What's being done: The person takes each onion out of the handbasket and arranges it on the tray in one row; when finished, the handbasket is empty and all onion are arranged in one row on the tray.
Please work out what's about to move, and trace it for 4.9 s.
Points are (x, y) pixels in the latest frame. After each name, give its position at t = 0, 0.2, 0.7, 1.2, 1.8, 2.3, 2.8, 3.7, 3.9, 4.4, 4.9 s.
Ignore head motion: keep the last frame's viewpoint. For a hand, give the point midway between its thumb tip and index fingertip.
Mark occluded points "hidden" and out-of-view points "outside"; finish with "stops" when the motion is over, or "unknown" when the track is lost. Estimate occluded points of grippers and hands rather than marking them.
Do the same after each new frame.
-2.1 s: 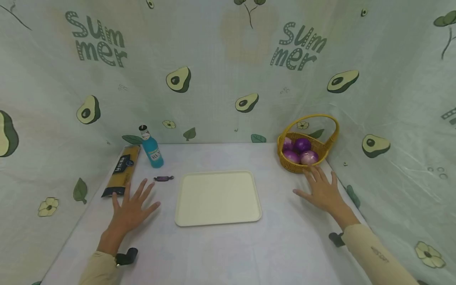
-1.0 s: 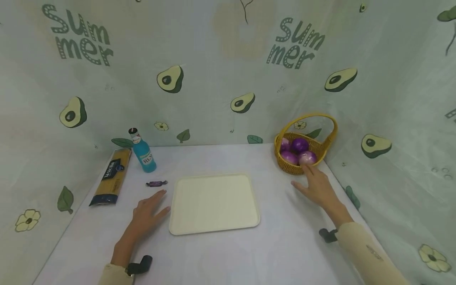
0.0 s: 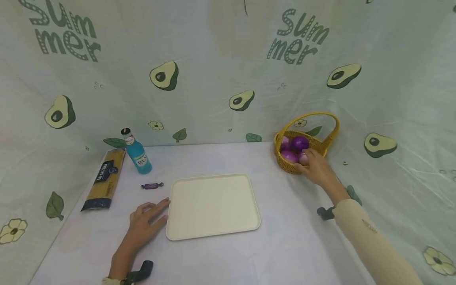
right hand: (303, 158) (302, 156) (297, 153) (293, 152) (290, 153) (290, 153) (291, 151) (296, 153) (296, 153) (296, 154) (293, 156)

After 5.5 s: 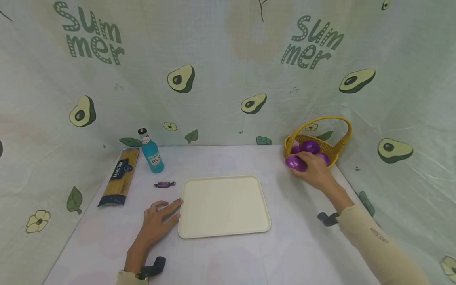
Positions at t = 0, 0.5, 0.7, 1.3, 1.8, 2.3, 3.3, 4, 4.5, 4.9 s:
purple onion: (296, 163) (288, 164) (286, 165) (280, 168) (275, 170) (270, 172) (259, 175) (252, 178) (247, 179) (243, 180)
right hand: (297, 163) (290, 164) (288, 165) (282, 168) (277, 171) (271, 173) (260, 176) (253, 179) (247, 181) (243, 181)

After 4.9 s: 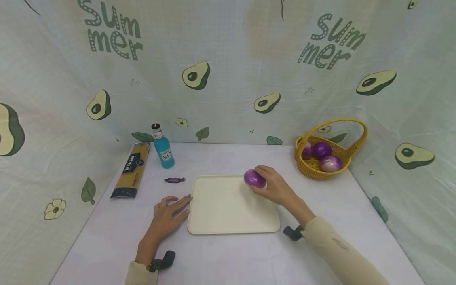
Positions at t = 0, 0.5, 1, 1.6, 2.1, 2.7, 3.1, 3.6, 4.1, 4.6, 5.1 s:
purple onion: (254, 179) (247, 179) (240, 179) (232, 179) (226, 180) (219, 180) (214, 181) (209, 182) (205, 181) (202, 181) (201, 180)
right hand: (254, 180) (247, 181) (240, 182) (231, 181) (224, 181) (217, 182) (212, 182) (207, 182) (203, 182) (201, 182) (199, 181)

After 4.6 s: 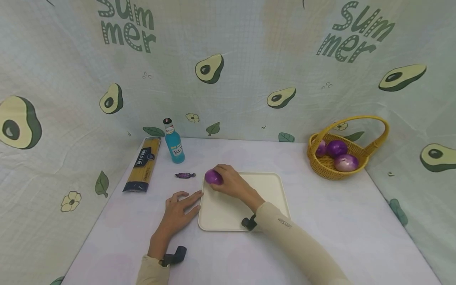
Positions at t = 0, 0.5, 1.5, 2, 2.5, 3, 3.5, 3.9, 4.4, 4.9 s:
right hand: (212, 179) (210, 178) (218, 176) (231, 175) (246, 175) unknown

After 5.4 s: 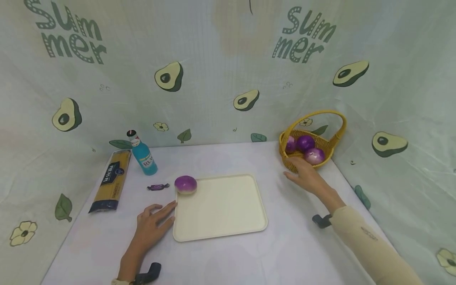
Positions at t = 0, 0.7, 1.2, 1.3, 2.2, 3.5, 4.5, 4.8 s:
right hand: (289, 167) (298, 160) (305, 157) (306, 157) (311, 154) (316, 152) stops

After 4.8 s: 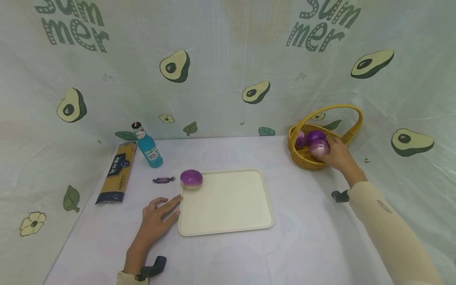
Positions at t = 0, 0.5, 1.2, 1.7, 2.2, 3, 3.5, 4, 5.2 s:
pale purple and white onion: (320, 149) (319, 149) (318, 150) (315, 154) (309, 156) (300, 158) (294, 159) (290, 161) (284, 165)
right hand: (326, 146) (325, 147) (324, 149) (321, 152) (315, 155) (306, 158) (300, 161) (295, 162) (288, 166)

